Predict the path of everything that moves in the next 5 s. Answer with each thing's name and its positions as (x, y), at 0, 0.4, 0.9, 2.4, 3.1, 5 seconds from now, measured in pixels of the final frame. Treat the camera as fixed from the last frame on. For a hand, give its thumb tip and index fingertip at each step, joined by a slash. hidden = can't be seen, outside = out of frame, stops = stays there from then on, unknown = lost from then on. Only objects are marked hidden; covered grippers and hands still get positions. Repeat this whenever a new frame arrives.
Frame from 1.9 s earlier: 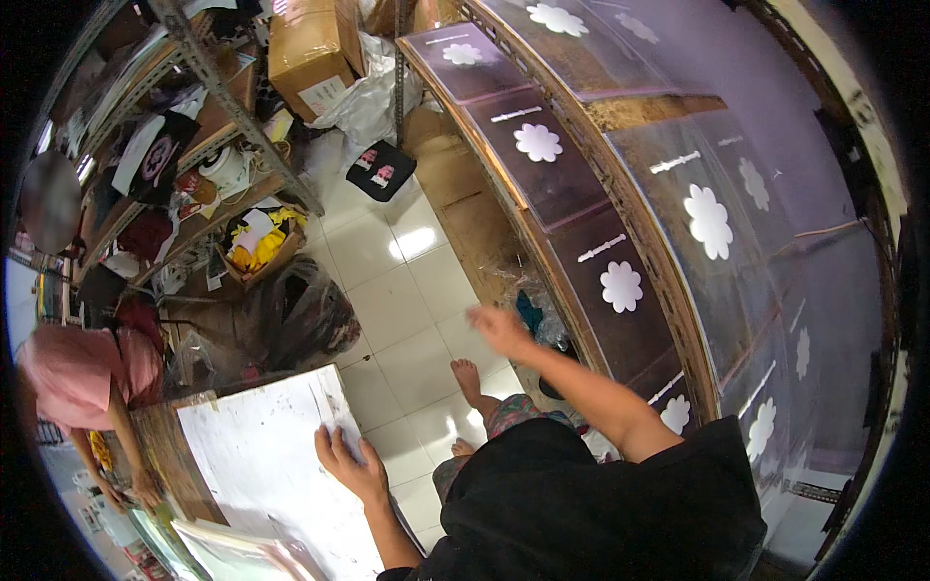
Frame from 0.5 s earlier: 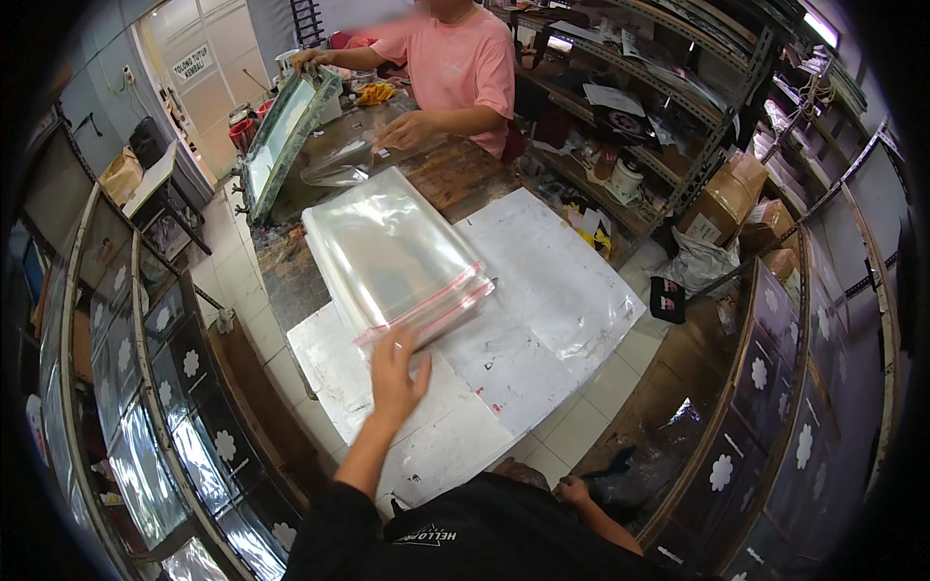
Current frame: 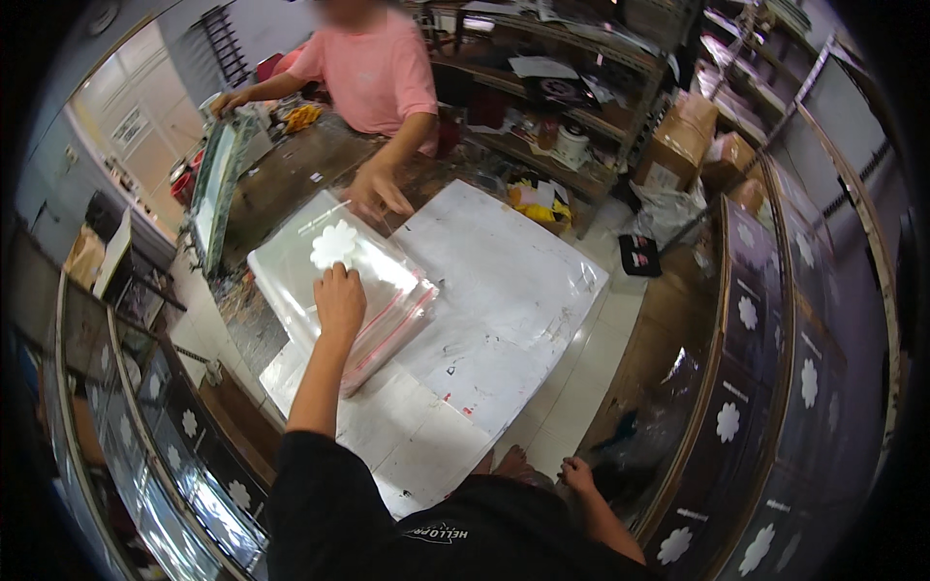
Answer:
clear plastic bag with white flower print: (336, 245) (483, 338) (626, 385) (767, 454) (766, 449) hidden
left hand: (354, 283)/(350, 285) (510, 391)/(508, 374) (588, 477)/(610, 433) (503, 513)/(496, 508) (490, 513)/(489, 508) (458, 430)/(451, 412)
right hand: (561, 463)/(561, 459) (536, 435)/(533, 399) (634, 430)/(636, 411) (764, 508)/(773, 506) (764, 502)/(771, 502) (580, 474)/(578, 470)

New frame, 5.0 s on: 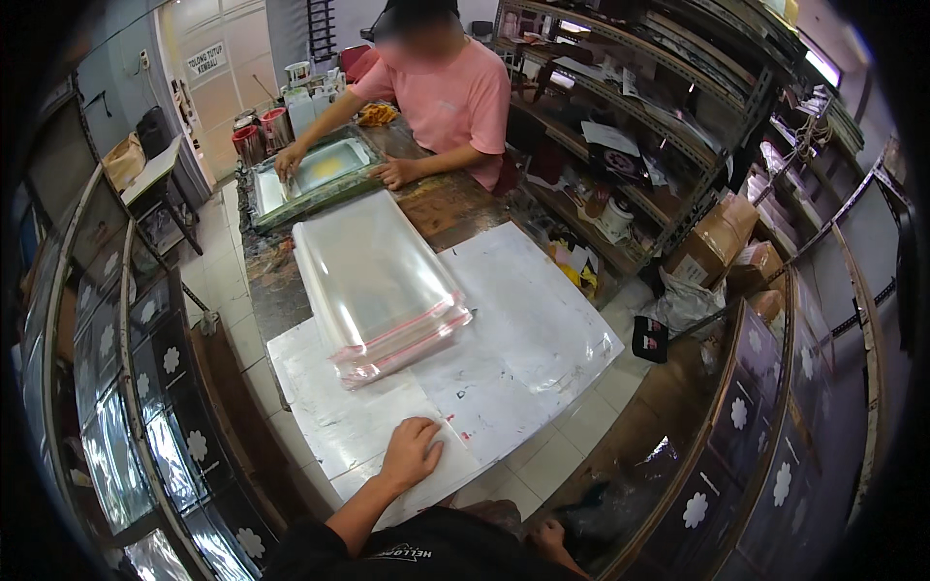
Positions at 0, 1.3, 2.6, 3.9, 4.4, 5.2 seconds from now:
clear plastic bag with white flower print: hidden (304, 175) (442, 311) (684, 485) (688, 509) (686, 508)
left hand: (444, 448)/(443, 430) (435, 443)/(431, 425) (455, 387)/(474, 369) (490, 429)/(506, 409) stops
right hand: (540, 523)/(538, 519) (532, 502)/(534, 497) (539, 483)/(537, 468) (681, 551)/(691, 547) (653, 566)/(663, 569) (655, 565)/(664, 571)

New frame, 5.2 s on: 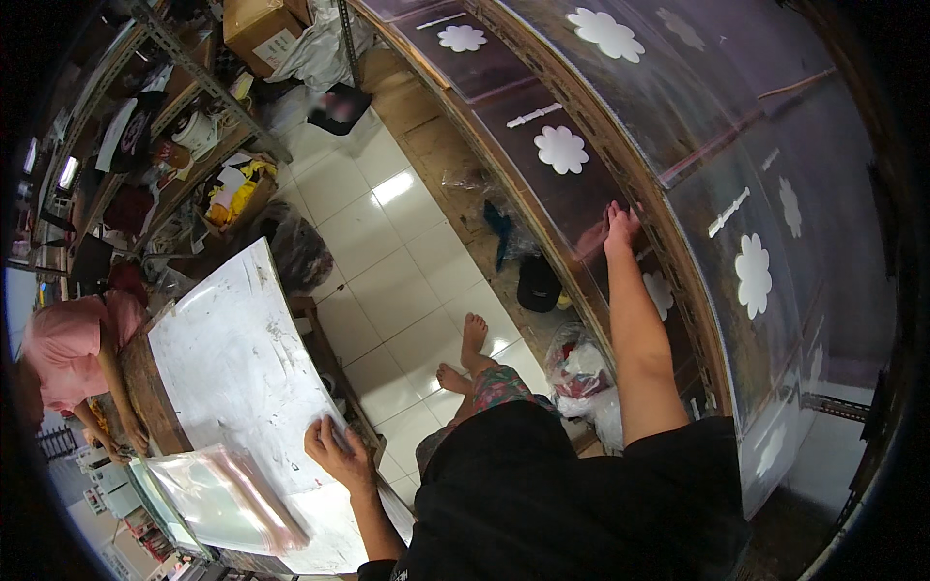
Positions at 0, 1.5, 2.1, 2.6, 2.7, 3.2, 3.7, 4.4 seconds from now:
clear plastic bag with white flower print: (561, 148) (650, 291) stops
clear plastic bag with white flower print: hidden hidden (164, 554) (164, 554) (164, 554) (197, 525) (275, 491) (568, 347)
left hand: (345, 433)/(324, 419) (345, 424)/(327, 412) (395, 478)/(372, 477) (381, 483)/(356, 484) (350, 499)/(323, 503) (226, 522)/(212, 521) (348, 502)/(339, 484) (525, 504)/(517, 482)
right hand: (617, 211)/(633, 200) (475, 423)/(467, 412) (534, 335)/(531, 331) (543, 382)/(542, 374) (549, 367)/(548, 360) (526, 380)/(525, 373) (380, 514)/(355, 492) (661, 326)/(662, 293)

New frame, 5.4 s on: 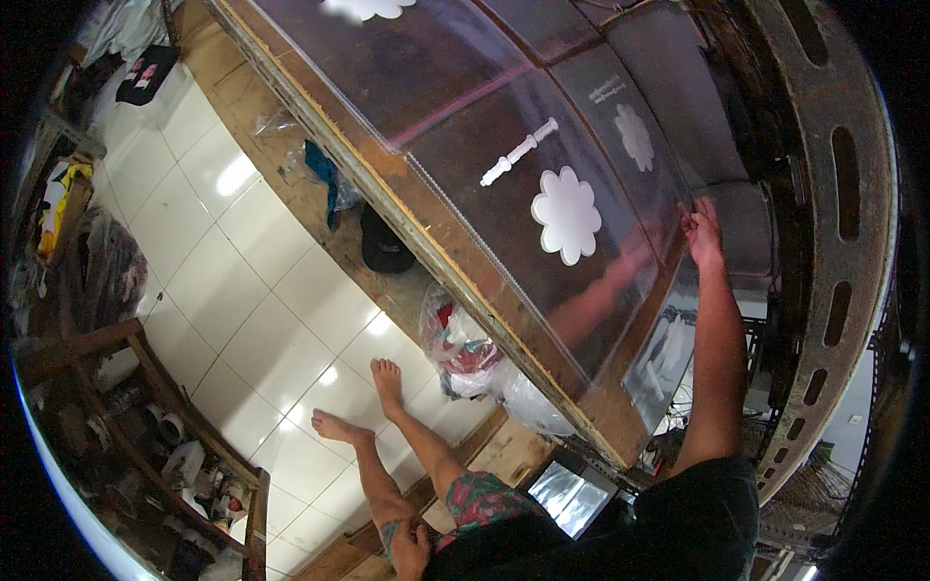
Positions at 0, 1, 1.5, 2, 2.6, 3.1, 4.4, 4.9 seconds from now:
left hand: (422, 526)/(417, 517) (424, 527)/(416, 519) (416, 532)/(403, 519) outside outside outside unknown
right hand: (691, 214)/(699, 196) (671, 213)/(670, 203) (613, 240)/(607, 220) (349, 454)/(343, 438) (359, 390)/(361, 386) (352, 417)/(346, 401) (374, 446)/(367, 431) outside

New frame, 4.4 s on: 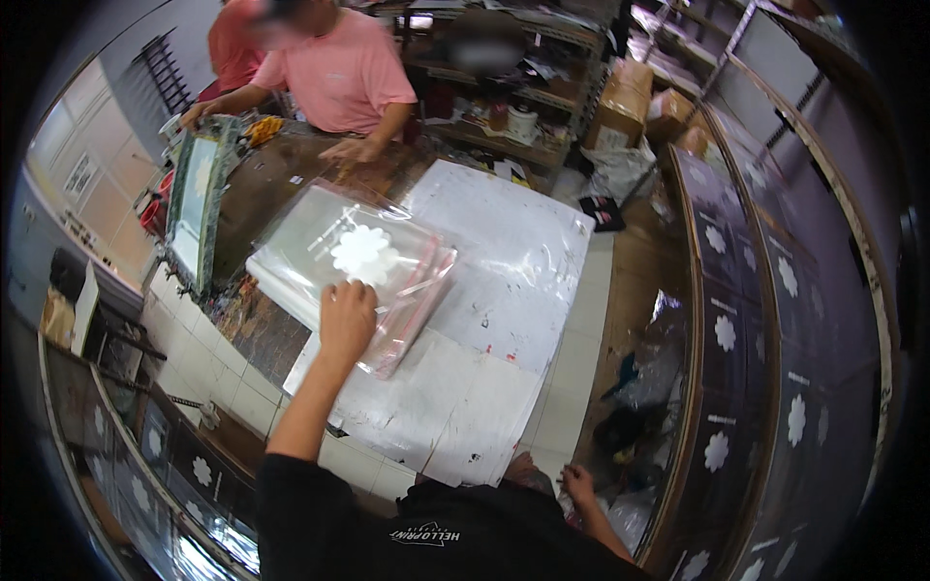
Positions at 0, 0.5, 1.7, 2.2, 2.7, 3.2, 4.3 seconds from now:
clear plastic bag with white flower print: (363, 254) (566, 386) hidden hidden (712, 448) (719, 447) (700, 563)
left hand: (366, 304)/(365, 297) (536, 442)/(550, 412) (495, 431)/(505, 415) (493, 430)/(505, 415) (494, 429)/(505, 416) (497, 429)/(505, 415) (527, 439)/(529, 422)
right hand: (562, 470)/(562, 465) (585, 419)/(582, 398) unknown

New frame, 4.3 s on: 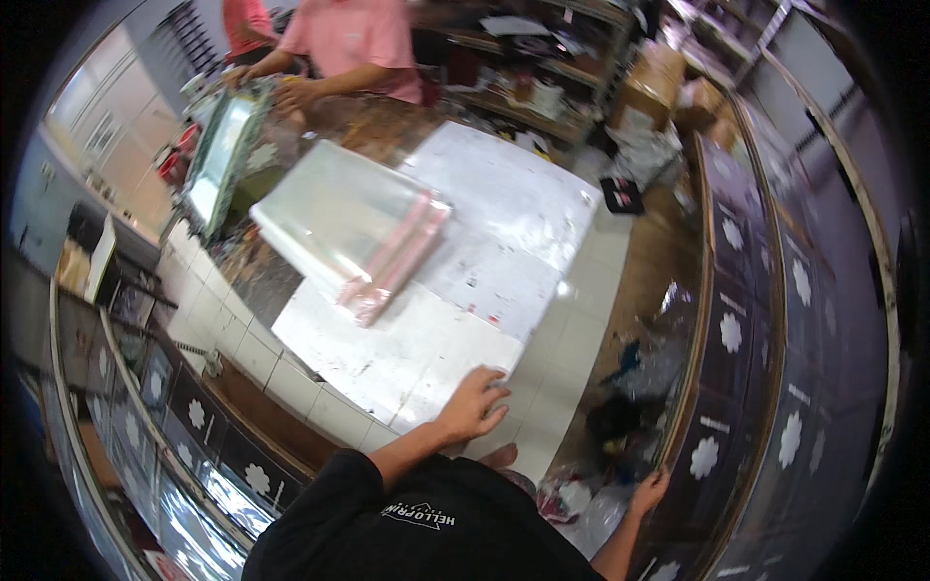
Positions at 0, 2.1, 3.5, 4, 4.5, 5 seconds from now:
clear plastic bag with white flower print: (262, 157) (481, 340) outside outside stops
left hand: (500, 409)/(504, 391) (477, 430)/(522, 418) (430, 500)/(434, 488) (440, 500)/(436, 493) (433, 501)/(430, 494) (431, 503)/(427, 497)
right hand: (655, 471)/(662, 462) (503, 449)/(543, 421) outside (706, 580)/(706, 579) stops

